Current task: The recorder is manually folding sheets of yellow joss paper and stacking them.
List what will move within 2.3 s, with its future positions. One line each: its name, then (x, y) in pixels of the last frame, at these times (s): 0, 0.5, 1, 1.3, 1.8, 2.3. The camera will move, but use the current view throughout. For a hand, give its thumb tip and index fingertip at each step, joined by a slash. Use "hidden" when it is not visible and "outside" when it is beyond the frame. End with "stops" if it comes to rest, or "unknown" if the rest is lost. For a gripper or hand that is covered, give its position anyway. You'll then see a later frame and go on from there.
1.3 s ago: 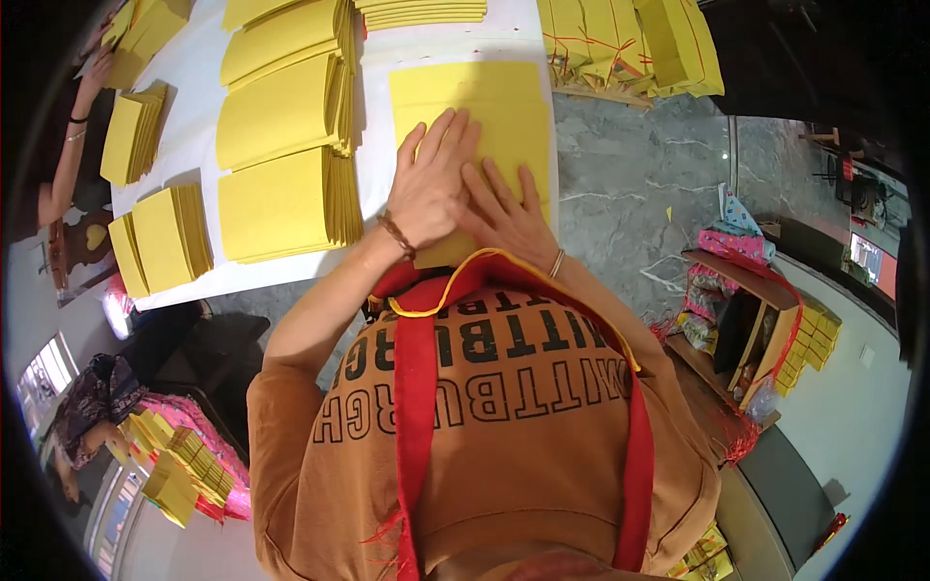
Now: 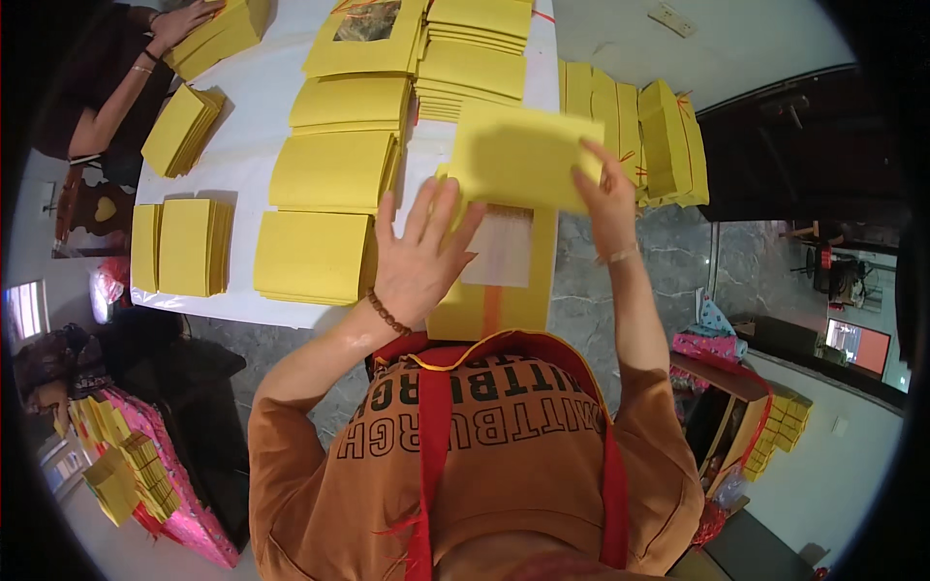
folded yellow joss paper sheet: (523, 157) (476, 61) (467, 60) (471, 63) hidden hidden
left hand: (463, 251)/(479, 208) (460, 291)/(469, 263) (458, 288)/(466, 263) (460, 291)/(469, 267) (459, 335)/(469, 302) (459, 303)/(459, 299)
right hand: (573, 169)/(580, 140) (511, 75)/(515, 62) (497, 70)/(505, 59) (510, 65)/(528, 53) (538, 277)/(540, 260) (556, 266)/(531, 266)

